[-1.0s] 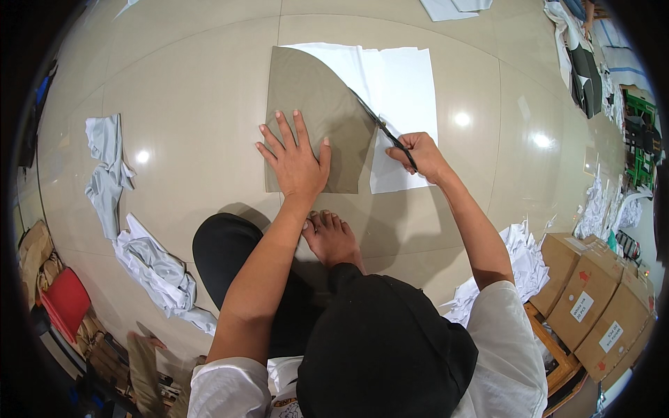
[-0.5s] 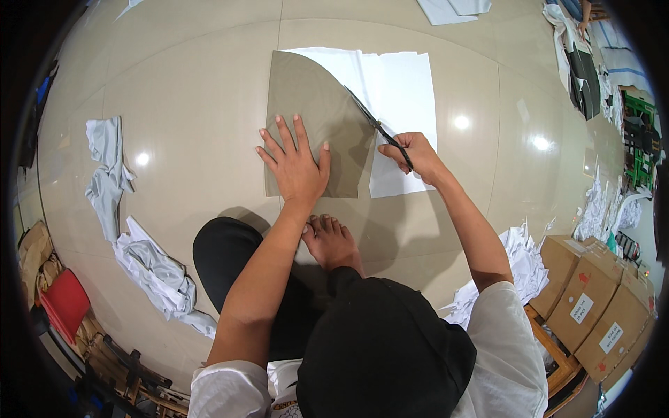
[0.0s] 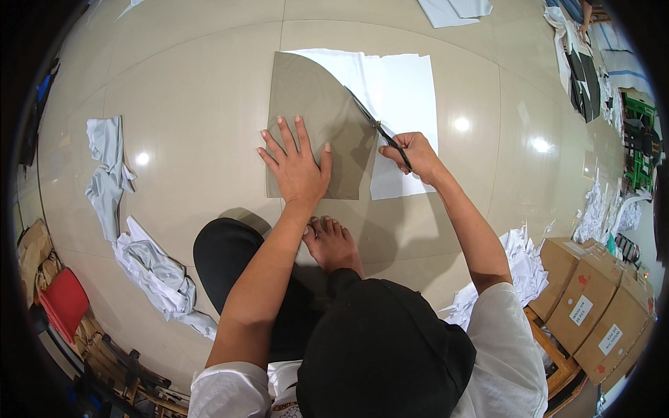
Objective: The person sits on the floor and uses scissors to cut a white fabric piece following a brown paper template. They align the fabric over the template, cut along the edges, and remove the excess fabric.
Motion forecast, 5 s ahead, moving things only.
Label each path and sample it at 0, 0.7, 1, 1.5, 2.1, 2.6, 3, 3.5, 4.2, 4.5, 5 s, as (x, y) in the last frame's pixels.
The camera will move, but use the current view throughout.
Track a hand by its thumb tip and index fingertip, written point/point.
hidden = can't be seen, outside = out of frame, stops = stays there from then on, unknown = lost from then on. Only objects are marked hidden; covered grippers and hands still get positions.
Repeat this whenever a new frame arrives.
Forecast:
black-handled scissors: (377, 125) (375, 120) (373, 118) (375, 118) (368, 110) (370, 110) (367, 103) (365, 103) (360, 95) stops
right hand: (381, 151)/(402, 159) (376, 144)/(399, 153) (375, 144)/(398, 151) (378, 142)/(399, 149) (371, 133)/(395, 139) (374, 135)/(394, 140) (371, 127)/(393, 133) (371, 127)/(390, 133) (368, 118)/(390, 124) stops

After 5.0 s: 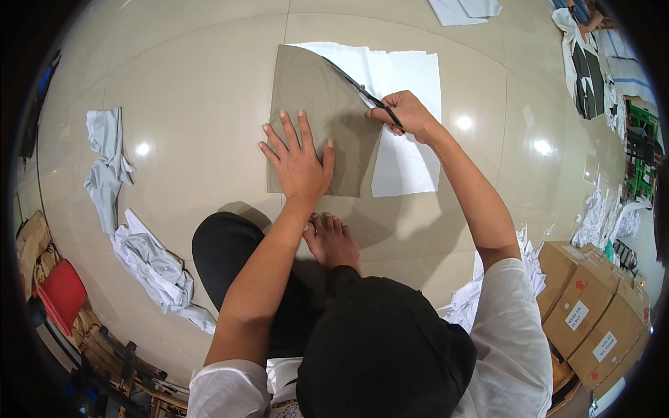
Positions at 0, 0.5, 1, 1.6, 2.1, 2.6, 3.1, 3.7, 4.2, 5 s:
black-handled scissors: (362, 90) (363, 89) (357, 84) (357, 78) (355, 75) (355, 74) (348, 69) (350, 66) (343, 62) (342, 59)
right hand: (370, 115)/(389, 121) (371, 115)/(390, 120) (365, 109)/(385, 113) (365, 103)/(385, 106) (363, 99)/(385, 99) (366, 99)/(387, 98) (357, 91)/(380, 91) (365, 89)/(387, 84) (358, 85)/(381, 83) (355, 80)/(378, 77)

